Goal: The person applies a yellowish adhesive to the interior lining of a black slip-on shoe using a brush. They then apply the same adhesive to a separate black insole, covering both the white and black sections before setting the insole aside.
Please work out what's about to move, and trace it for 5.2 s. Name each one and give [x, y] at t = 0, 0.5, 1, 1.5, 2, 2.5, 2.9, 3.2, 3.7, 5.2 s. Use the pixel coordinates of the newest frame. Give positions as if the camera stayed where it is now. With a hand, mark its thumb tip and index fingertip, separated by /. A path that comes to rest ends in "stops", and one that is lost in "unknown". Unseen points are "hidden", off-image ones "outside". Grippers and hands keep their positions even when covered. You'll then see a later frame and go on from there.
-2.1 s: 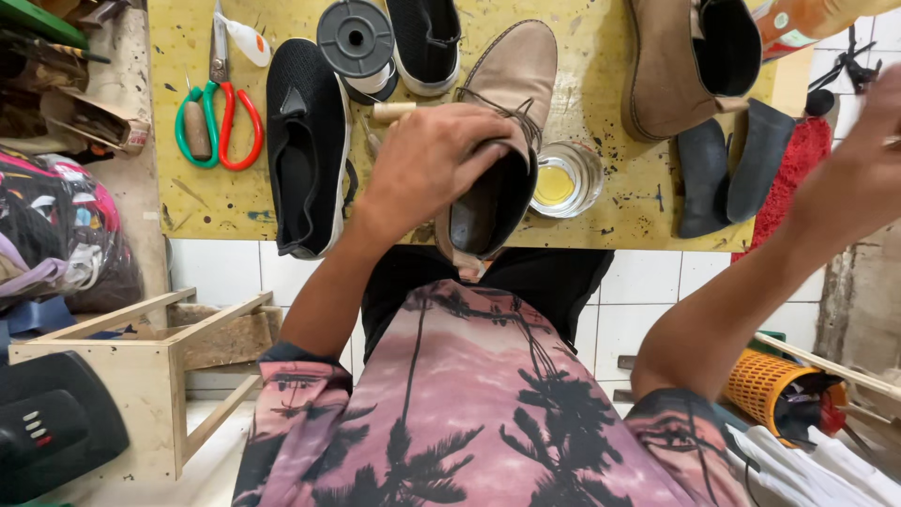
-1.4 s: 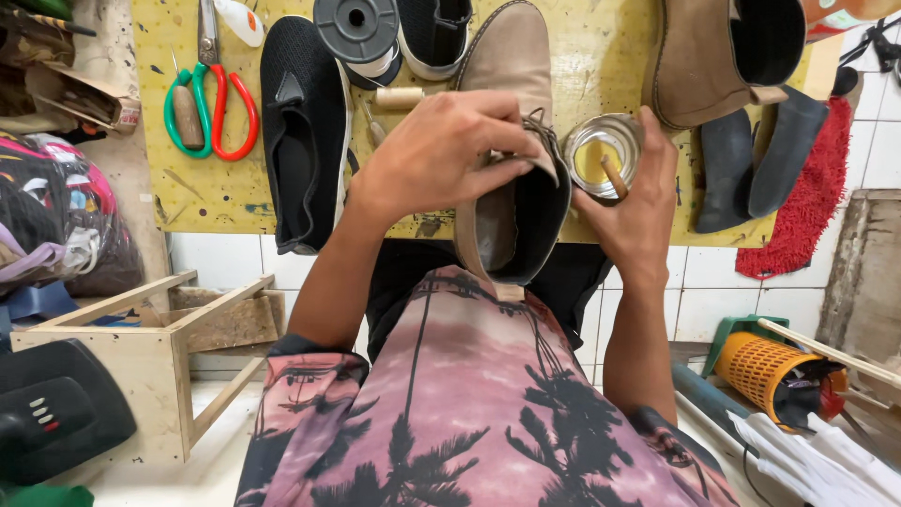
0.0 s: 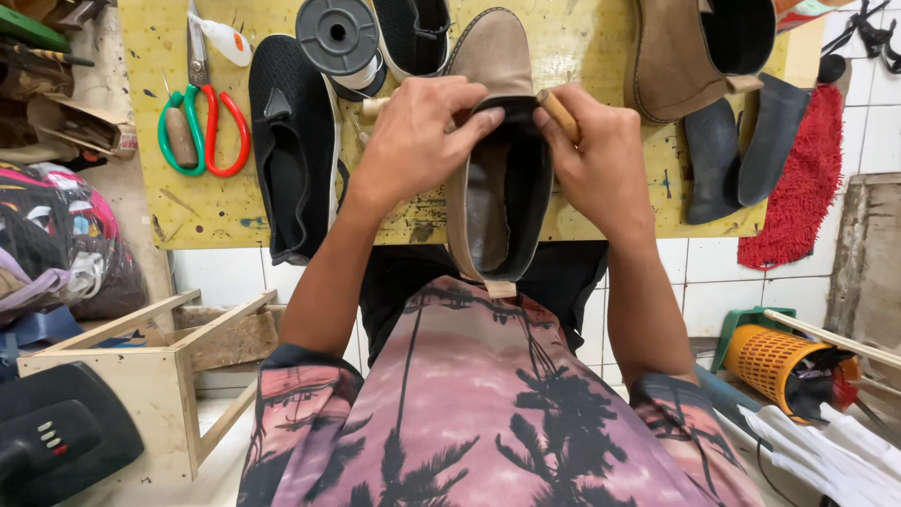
wooden-handled glue brush: [559, 115] [591, 109] [572, 85] [709, 141] [647, 179] [649, 188] [653, 187] [687, 172] [674, 190] [696, 199]
left hand: [500, 114]/[466, 132] [488, 107]/[524, 116] [489, 94]/[482, 70] [488, 100]/[511, 110] stops
right hand: [539, 112]/[545, 123] [538, 106]/[548, 85] [522, 111]/[523, 89] [700, 108]/[664, 122] [655, 188]/[647, 167] [659, 197]/[639, 181] [668, 180]/[643, 177] [751, 163]/[698, 171] [719, 165]/[685, 185] [740, 188]/[705, 192]

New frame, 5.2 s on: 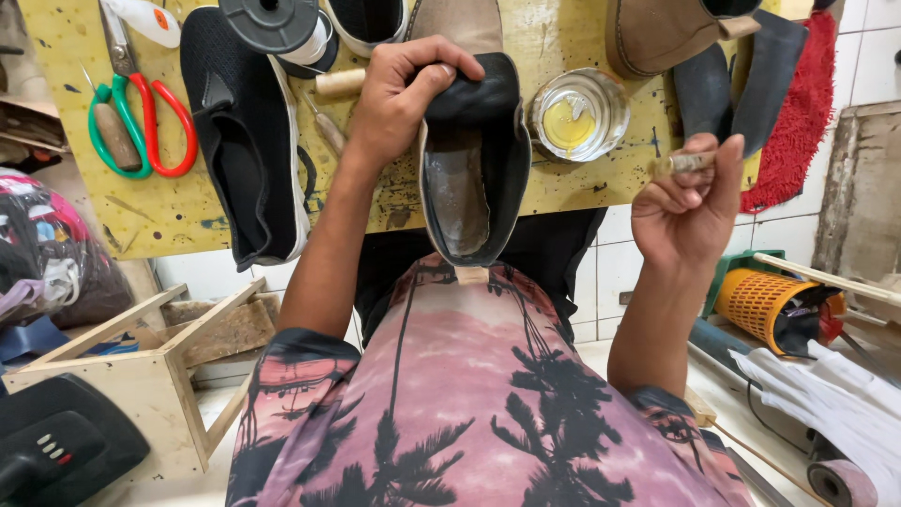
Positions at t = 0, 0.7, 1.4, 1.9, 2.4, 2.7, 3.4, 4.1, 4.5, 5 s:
wooden-handled glue brush: [690, 162] [501, 179] [501, 161] [502, 136] [499, 140] [507, 153] [509, 138] [516, 132] [505, 135] [513, 150]
right hand: [738, 146]/[700, 154] [485, 177]/[495, 167] [484, 155]/[488, 146] [487, 127]/[491, 115] [480, 134]/[484, 125] [485, 158]/[489, 141] [487, 139]/[493, 127] [499, 119]/[510, 126] [484, 130]/[499, 128] [495, 139]/[508, 145]

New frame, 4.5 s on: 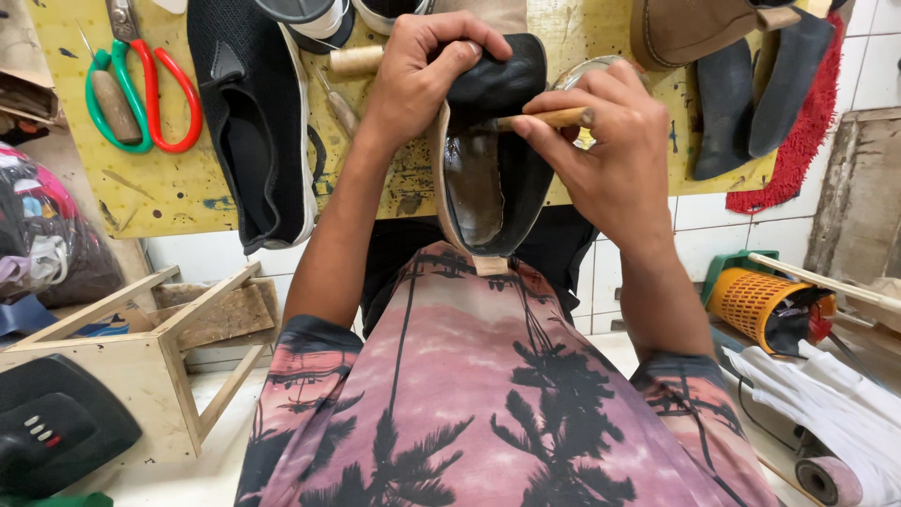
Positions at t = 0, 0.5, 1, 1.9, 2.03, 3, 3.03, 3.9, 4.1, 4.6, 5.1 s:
wooden-handled glue brush: [532, 121] [538, 138] [542, 124] [532, 143] [531, 145] [521, 134] [521, 130] [539, 117] [541, 117] [580, 145] [649, 151]
left hand: [475, 50]/[506, 56] [477, 45]/[506, 56] [476, 49]/[504, 56] [476, 46]/[505, 54] [476, 45]/[506, 56] [478, 48]/[506, 55] [477, 47]/[506, 54] [475, 47]/[504, 56] [474, 45]/[503, 55] [474, 47]/[503, 54] [487, 66]/[518, 56]
right hand: [511, 115]/[526, 113] [521, 125]/[534, 132] [521, 111]/[533, 116] [507, 136]/[523, 135] [514, 140]/[526, 145] [504, 140]/[506, 119] [507, 133]/[510, 114] [518, 112]/[527, 108] [517, 112]/[528, 112] [588, 128]/[580, 126] [664, 151]/[649, 149]

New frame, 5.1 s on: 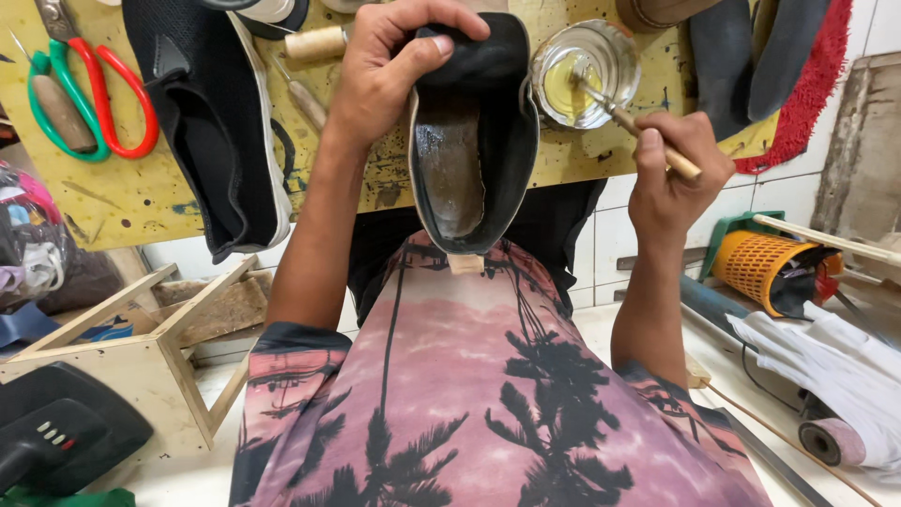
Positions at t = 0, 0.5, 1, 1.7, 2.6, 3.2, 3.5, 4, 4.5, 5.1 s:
tan suede lace-up boot with black lining: [473, 107] [477, 111] [477, 106] [476, 107] [470, 115] [468, 122] [467, 120] [463, 118] stops
wooden-handled glue brush: [636, 127] [707, 119] [675, 145] [738, 117] [713, 146] [495, 181] [497, 195] [495, 138] [490, 173] [491, 145]
right hand: [652, 126]/[636, 125] [783, 108]/[722, 125] [722, 111]/[691, 134] [759, 165]/[774, 154] [770, 123]/[722, 129] [475, 191]/[484, 166] [476, 203]/[482, 196] [470, 154]/[487, 150] [473, 189]/[483, 183] [466, 163]/[476, 157]

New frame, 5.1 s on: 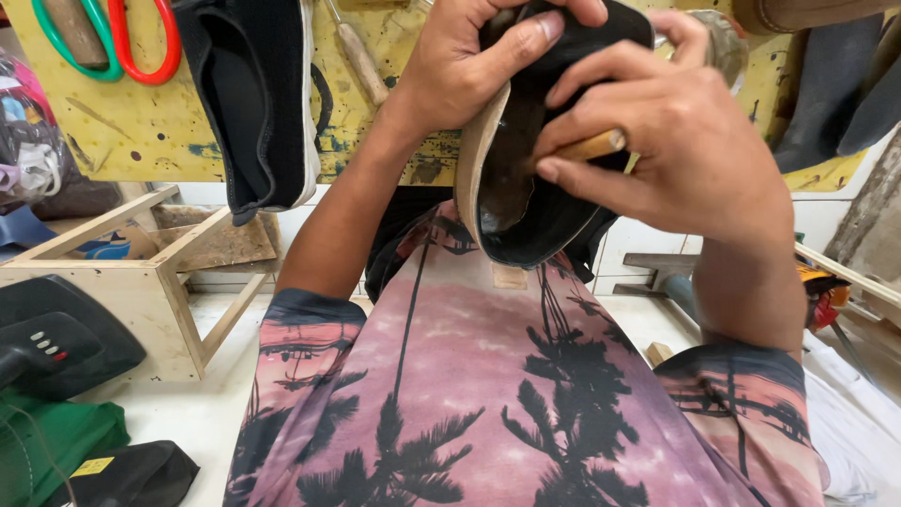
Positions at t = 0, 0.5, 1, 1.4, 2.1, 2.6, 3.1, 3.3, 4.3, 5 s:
tan suede lace-up boot with black lining: [538, 113] [530, 123] [523, 127] [528, 129] [550, 124] [548, 126] [542, 126] [545, 126] [543, 124] [578, 136]
wooden-handled glue brush: [570, 154] [587, 128] [578, 158] [577, 166] [568, 194] [587, 113] [573, 187] [610, 134] [586, 173] [880, 233]
left hand: [551, 22]/[589, 18] [552, 22]/[587, 18] [551, 24]/[587, 16] [553, 22]/[587, 19] [556, 19]/[582, 17] [547, 19]/[533, 41] [548, 17]/[535, 41] [545, 20]/[525, 45] [555, 18]/[586, 16] [560, 15]/[590, 14]
right hand: [537, 168]/[550, 163] [543, 130]/[578, 142] [542, 131]/[572, 153] [544, 148]/[571, 168] [530, 184]/[550, 190] [554, 112]/[567, 110] [532, 185]/[546, 187] [570, 128]/[593, 144] [542, 161]/[568, 184] outside

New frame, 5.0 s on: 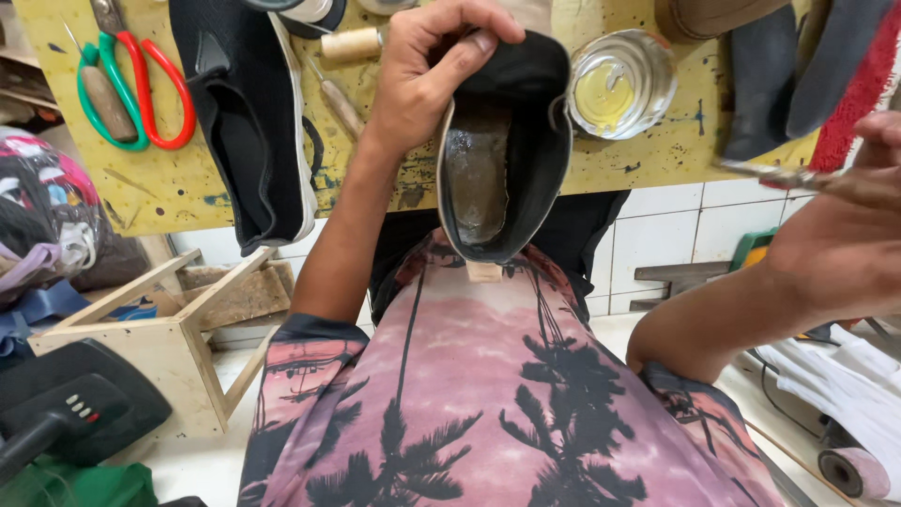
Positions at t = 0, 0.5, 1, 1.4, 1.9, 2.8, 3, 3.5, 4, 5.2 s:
tan suede lace-up boot with black lining: [504, 118] [539, 94] [590, 57] [653, 12] stops
tan suede lace-up boot with black lining: [718, 13] outside [781, 1] [855, 38] [805, 87] [631, 65] [644, 62] [623, 87] [659, 120] [644, 118]
wooden-handled glue brush: [816, 182] [852, 100] [891, 10] outside [837, 277] [588, 243] [596, 251] [894, 250] [779, 134] [771, 151]
right hand: outside/[879, 177] outside/[801, 25] outside/[842, 39] [815, 113]/[871, 122] [745, 234]/[787, 207] [578, 214]/[589, 210] [584, 228]/[593, 225] outside/[900, 218] [801, 133]/[795, 108] [836, 132]/[794, 145]

